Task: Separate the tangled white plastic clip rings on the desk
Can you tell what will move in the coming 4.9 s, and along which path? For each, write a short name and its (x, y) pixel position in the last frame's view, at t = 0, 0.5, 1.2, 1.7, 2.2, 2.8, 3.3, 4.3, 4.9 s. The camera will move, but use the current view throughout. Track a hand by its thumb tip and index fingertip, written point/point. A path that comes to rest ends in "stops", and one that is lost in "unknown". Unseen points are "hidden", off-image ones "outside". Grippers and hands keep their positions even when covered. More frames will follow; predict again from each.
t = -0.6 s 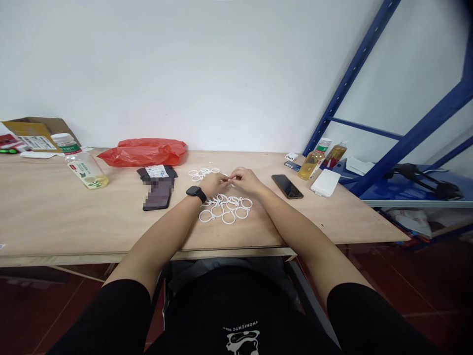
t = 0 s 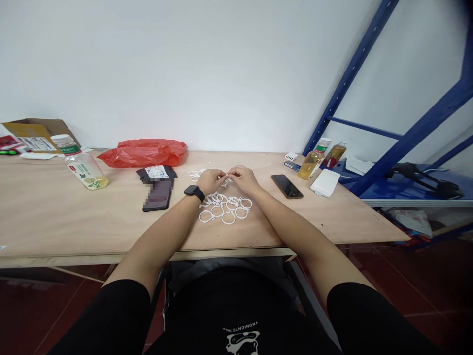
white plastic clip ring: (221, 198) (221, 198) (220, 194) (225, 178) (225, 178) (220, 175) hidden hidden hidden
white plastic clip ring: hidden hidden (232, 197) (232, 197) (232, 197) (232, 197) (230, 189) (227, 179) (226, 177)
left hand: (227, 176)/(226, 178) (215, 179)/(212, 182) (216, 188)/(219, 189) (227, 178)/(226, 177) (228, 178)/(226, 177) (219, 174)/(220, 173) (218, 178)/(220, 178) (225, 180)/(227, 180) (227, 176)/(227, 177)
right hand: (228, 175)/(226, 175) (223, 192)/(223, 192) (235, 193)/(234, 194) (226, 182)/(226, 181) (227, 178)/(226, 179) (229, 187)/(228, 186) (233, 185)/(232, 186) (229, 179)/(227, 179) (228, 176)/(227, 177)

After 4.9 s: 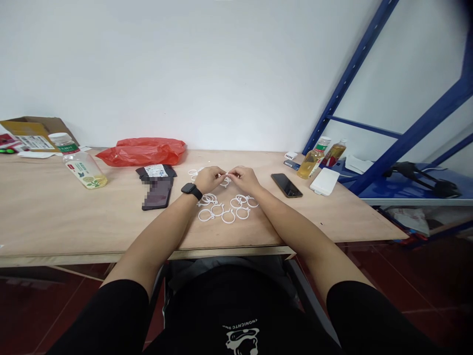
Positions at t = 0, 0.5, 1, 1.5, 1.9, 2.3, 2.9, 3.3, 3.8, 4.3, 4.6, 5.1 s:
white plastic clip ring: (241, 198) (241, 198) (239, 199) (232, 181) (227, 178) (227, 177) hidden hidden hidden hidden hidden hidden
white plastic clip ring: (252, 202) (252, 202) (252, 202) (252, 202) (252, 202) (252, 202) (253, 202) (243, 187) (230, 179) (228, 177) (227, 176) hidden
left hand: (226, 176)/(227, 176) (214, 177)/(214, 176) (219, 179)/(218, 176) (229, 181)/(229, 179) (226, 178)/(227, 178) (226, 177)/(226, 177) (217, 181)/(218, 179) (228, 180)/(226, 180) (231, 176)/(230, 178) (229, 173)/(227, 177) (226, 174)/(227, 174) (232, 200)/(232, 201)
right hand: (227, 175)/(227, 176) (238, 196)/(233, 194) (237, 198)/(236, 197) (233, 178)/(232, 178) (230, 177)/(227, 177) (230, 176)/(228, 177) (246, 202)/(251, 197) (239, 183)/(239, 182) (229, 174)/(230, 174) (229, 172)/(228, 174) (228, 175)/(225, 173) (234, 174)/(232, 172)

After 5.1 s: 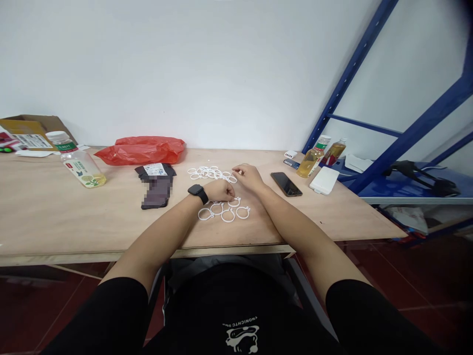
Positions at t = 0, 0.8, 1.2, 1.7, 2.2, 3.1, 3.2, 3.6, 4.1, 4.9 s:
white plastic clip ring: (234, 201) (228, 180) (227, 175) hidden hidden hidden hidden hidden hidden hidden
white plastic clip ring: (212, 197) (212, 197) (212, 197) (212, 197) (219, 190) (224, 178) (224, 178) hidden hidden hidden
white plastic clip ring: (208, 198) (208, 198) (208, 198) (208, 198) (208, 198) (208, 198) (208, 198) (209, 197) (220, 180) (225, 176)
left hand: (232, 199)/(232, 200) (228, 175)/(228, 176) (230, 172)/(228, 176) (214, 197)/(215, 192) (218, 186)/(217, 187) (225, 176)/(226, 176) (225, 176)/(226, 175) (210, 195)/(206, 193) (218, 181)/(218, 179) (225, 175)/(225, 171)
right hand: (234, 172)/(231, 170) (227, 175)/(229, 174) (227, 172)/(228, 172) (230, 176)/(227, 175) (229, 177)/(225, 176) (226, 176)/(225, 178) (226, 175)/(225, 177) (236, 175)/(234, 175) (227, 180)/(224, 175) (225, 182)/(228, 184)

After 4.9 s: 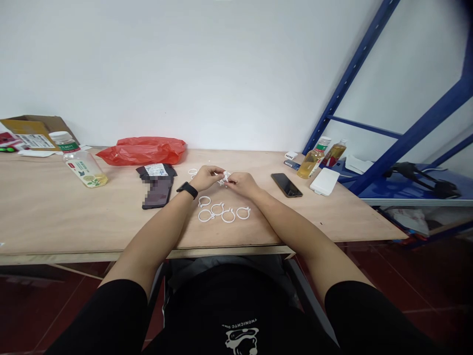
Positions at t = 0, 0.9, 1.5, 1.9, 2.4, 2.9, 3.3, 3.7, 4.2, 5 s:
white plastic clip ring: (204, 200) (204, 200) (205, 201) (217, 182) (223, 176) (226, 176) hidden hidden hidden hidden
white plastic clip ring: (217, 209) (217, 209) (217, 209) (217, 209) (217, 209) (217, 209) (218, 199) (220, 189) (223, 181) hidden
left hand: (225, 176)/(225, 172) (225, 178)/(225, 180) (207, 198)/(207, 193) (215, 183)/(213, 184) (225, 176)/(225, 172) (226, 182)/(222, 182) (217, 201)/(216, 200) (218, 188)/(220, 189) (221, 180)/(223, 181) (212, 214)/(216, 206)
right hand: (225, 183)/(228, 185) (223, 187)/(224, 185) (231, 179)/(231, 178) (225, 184)/(224, 177) (227, 177)/(224, 176) (230, 174)/(227, 174) (232, 176)/(230, 174) (228, 183)/(223, 182) (227, 181)/(224, 183) (236, 173)/(234, 171)

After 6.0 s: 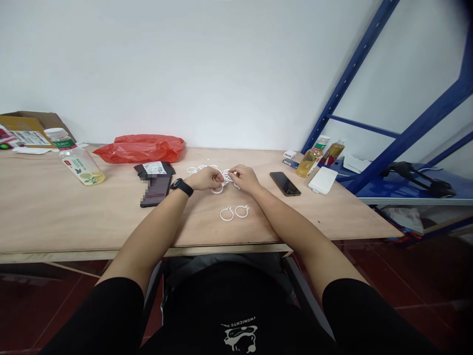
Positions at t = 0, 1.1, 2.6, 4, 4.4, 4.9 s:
white plastic clip ring: (217, 187) (225, 178) hidden hidden hidden hidden
white plastic clip ring: (226, 214) (226, 214) (224, 181) (225, 174) (228, 174) hidden
white plastic clip ring: (241, 211) (241, 211) (241, 211) (241, 211) (241, 211) (230, 186)
left hand: (220, 187)/(223, 183) (225, 177)/(222, 178) (222, 178)/(223, 179) (225, 174)/(224, 176) (232, 179)/(226, 183) (227, 184)/(227, 186)

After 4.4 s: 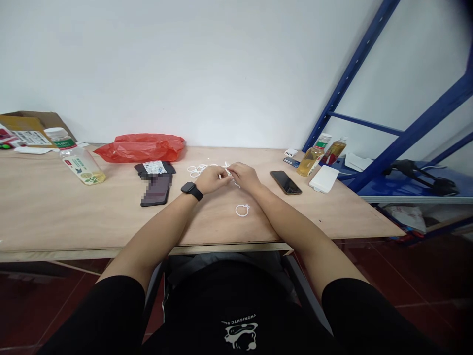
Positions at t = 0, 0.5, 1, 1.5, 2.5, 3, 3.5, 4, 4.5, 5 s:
white plastic clip ring: (242, 210) (230, 185) (223, 176) (223, 180) hidden hidden hidden hidden hidden hidden
pile of white plastic clip rings: hidden (215, 172) (215, 172) (215, 172) (222, 175) (219, 174) (221, 176) stops
left hand: (233, 178)/(226, 181) (227, 183)/(227, 184) (221, 173)/(221, 175) (221, 176)/(223, 177) (218, 173)/(217, 167) (205, 172)/(203, 171) (216, 180)/(216, 175) (217, 181)/(217, 178) (213, 175)/(218, 168) (220, 190)/(222, 187)
right hand: (230, 172)/(225, 171) (232, 172)/(229, 172) (226, 174)/(224, 173) (225, 177)/(222, 177) (234, 168)/(229, 166) (234, 177)/(230, 172) (232, 180)/(228, 179) stops

